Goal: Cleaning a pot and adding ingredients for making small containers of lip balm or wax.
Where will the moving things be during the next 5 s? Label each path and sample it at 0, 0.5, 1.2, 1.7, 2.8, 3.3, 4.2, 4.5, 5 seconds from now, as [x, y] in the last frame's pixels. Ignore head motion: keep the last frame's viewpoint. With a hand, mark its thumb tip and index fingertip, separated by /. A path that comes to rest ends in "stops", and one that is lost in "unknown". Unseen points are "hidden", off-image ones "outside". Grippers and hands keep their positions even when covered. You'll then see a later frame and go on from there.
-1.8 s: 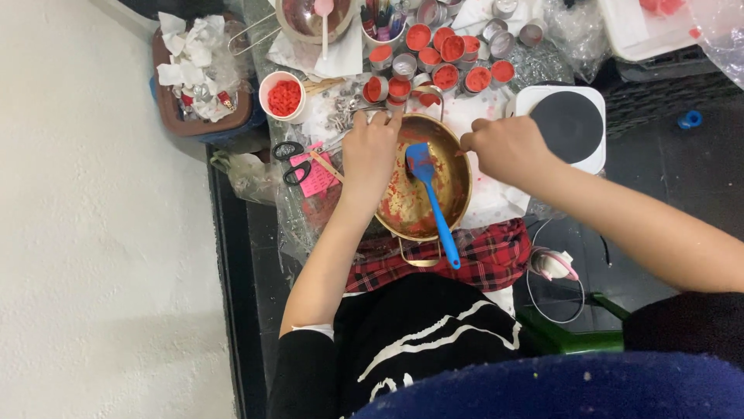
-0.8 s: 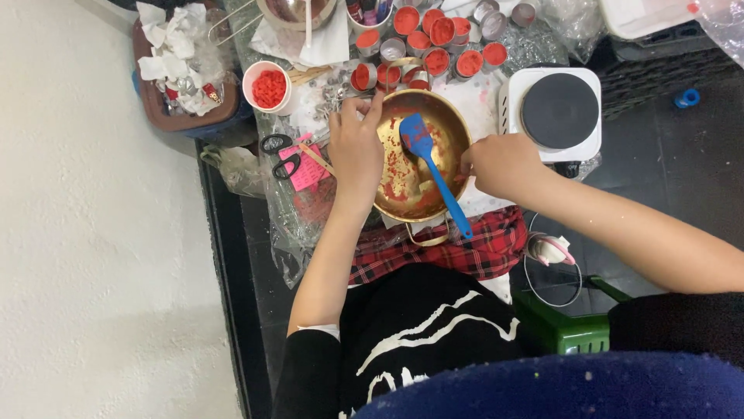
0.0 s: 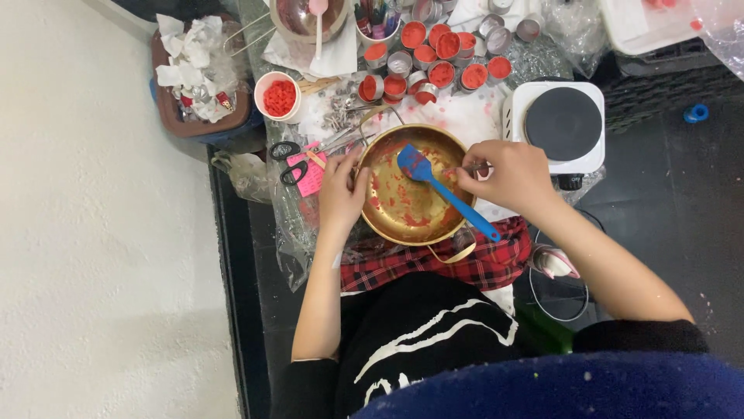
thin metal scraper blade: [459, 173] [455, 162] [451, 157] [416, 129] [402, 123] [384, 132] [366, 147] [362, 156] [365, 170]
left hand: [366, 170]/[362, 148] [352, 196]/[338, 172] [364, 206]/[348, 182] [364, 208]/[345, 179] [365, 208]/[348, 179] [364, 208]/[347, 179] [362, 207]/[350, 176] [363, 205]/[352, 176] [364, 202]/[356, 180]
right hand: [460, 174]/[467, 171] [440, 170]/[467, 167] [453, 164]/[446, 156] [421, 140]/[424, 130] [408, 128]/[412, 128] [389, 136]/[393, 136] [373, 157]/[377, 153] [370, 167]/[373, 163] [369, 174]/[372, 171]

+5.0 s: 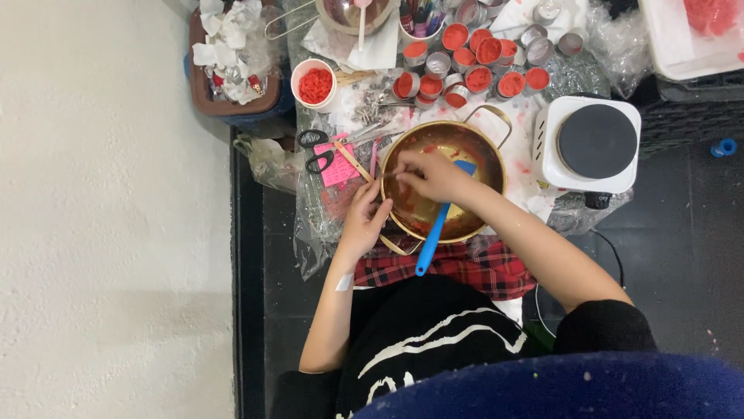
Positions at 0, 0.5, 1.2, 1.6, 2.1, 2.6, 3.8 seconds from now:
gold two-handled pot: [443, 180] [442, 183] [448, 180] [445, 180] [447, 179] [448, 177] [457, 188]
thin metal scraper blade: [396, 171] [398, 154] [403, 164] [396, 193] [405, 207] [405, 208] hidden
left hand: [390, 203]/[383, 181] [391, 204]/[385, 178] [404, 216]/[387, 175] [400, 216]/[386, 174] [402, 225]/[386, 175] [408, 234]/[387, 172] [456, 189]/[440, 174]
right hand: [400, 176]/[403, 173] [406, 162]/[406, 158] [409, 168]/[411, 167] [406, 195]/[408, 194] [416, 205]/[416, 206] [416, 207]/[415, 205] [461, 197]/[459, 197]

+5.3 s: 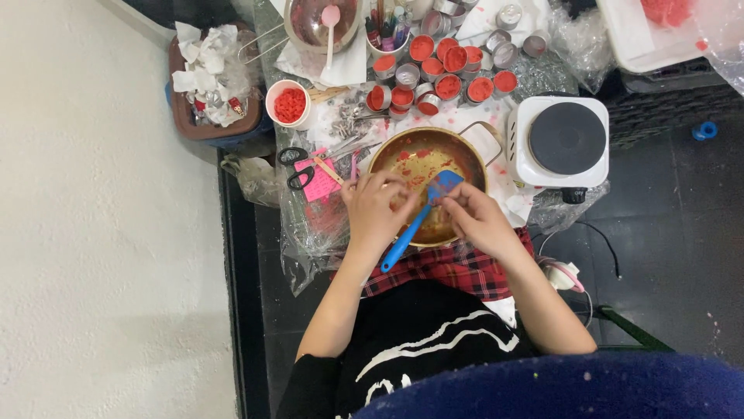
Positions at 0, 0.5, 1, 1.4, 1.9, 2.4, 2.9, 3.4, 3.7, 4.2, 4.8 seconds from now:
thin metal scraper blade: hidden [435, 189] [325, 163] [322, 143] [317, 150] stops
slim pink stick tool: [355, 170] [355, 170] [355, 170] [355, 170] [357, 167] [393, 189] [388, 197] [395, 206] [393, 217] [389, 210] [327, 198]
left hand: [411, 189]/[404, 191] [429, 216]/[422, 204] [327, 178]/[321, 182] [362, 168]/[349, 167] [363, 166]/[357, 163] [397, 190]/[388, 186] [395, 197]/[386, 194] [400, 206]/[393, 199] [399, 214]/[394, 206] [394, 215]/[387, 209] [333, 187]/[325, 190]
right hand: [444, 204]/[443, 208] [439, 191]/[433, 186] [420, 220]/[424, 212] [420, 225]/[413, 217] [416, 190]/[414, 174] [415, 177]/[413, 168] [421, 186]/[421, 174] [415, 194]/[415, 184] [417, 201]/[420, 194] [424, 198]/[424, 191] [407, 184]/[405, 183]

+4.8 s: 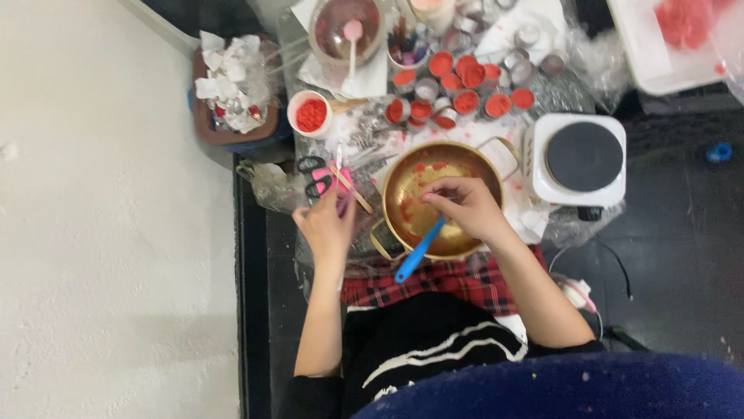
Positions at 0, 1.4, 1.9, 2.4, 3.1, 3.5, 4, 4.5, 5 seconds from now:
blue silicone spatula: [432, 233] [418, 224] [420, 219] [415, 222] [419, 226] [420, 225] [420, 227] stops
left hand: [353, 197]/[344, 200] [418, 282]/[403, 233] [395, 246]/[396, 229] [398, 249]/[402, 232] [399, 246]/[399, 228] [399, 248]/[400, 234] [397, 250]/[396, 235] [391, 251]/[388, 235] [391, 254]/[389, 240]
right hand: [427, 198]/[425, 197] [442, 181]/[436, 159] [466, 211]/[459, 192] [462, 224]/[464, 215] [457, 211]/[457, 193] [458, 209]/[459, 201] [464, 203]/[463, 196] [472, 201]/[462, 193] [460, 209]/[457, 200]

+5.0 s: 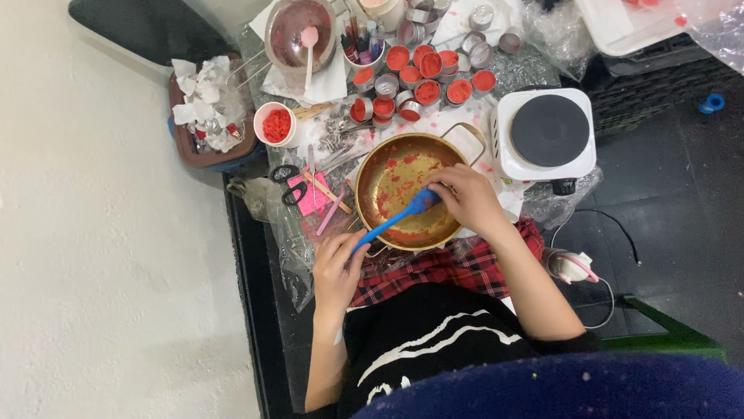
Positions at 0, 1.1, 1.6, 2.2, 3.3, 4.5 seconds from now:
blue silicone spatula: [395, 218] [385, 216] [380, 222] [380, 223] [382, 230] [376, 214]
left hand: [367, 244]/[362, 231] [361, 250]/[353, 236] stops
right hand: [432, 189]/[427, 181] [423, 204]/[414, 187] [425, 204]/[420, 195] [426, 203]/[425, 197] [421, 201]/[420, 191] [428, 201]/[427, 194]

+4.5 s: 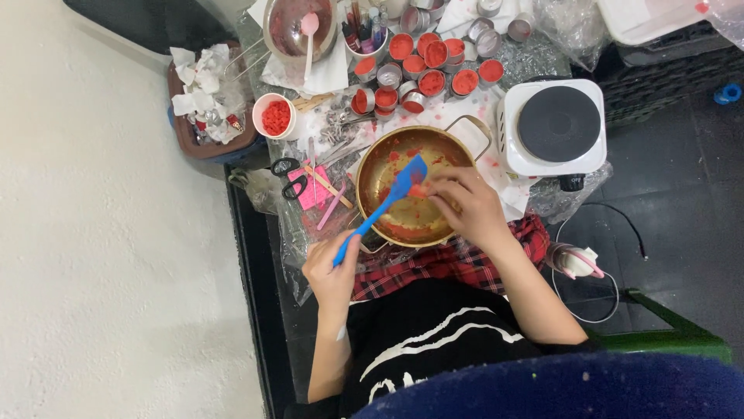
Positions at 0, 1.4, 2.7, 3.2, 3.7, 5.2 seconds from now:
blue silicone spatula: [380, 209] [380, 221] [388, 220] [387, 222] [385, 221] [394, 224]
left hand: [360, 236]/[353, 231] [355, 243]/[349, 237] [369, 250]/[361, 244] [366, 248]/[358, 243] [363, 248]/[356, 242] [374, 248]/[365, 241]
right hand: [433, 197]/[433, 189] [441, 183]/[443, 175] [426, 188]/[431, 182] [432, 184]/[439, 167] [438, 186]/[436, 172] [418, 199]/[418, 193]

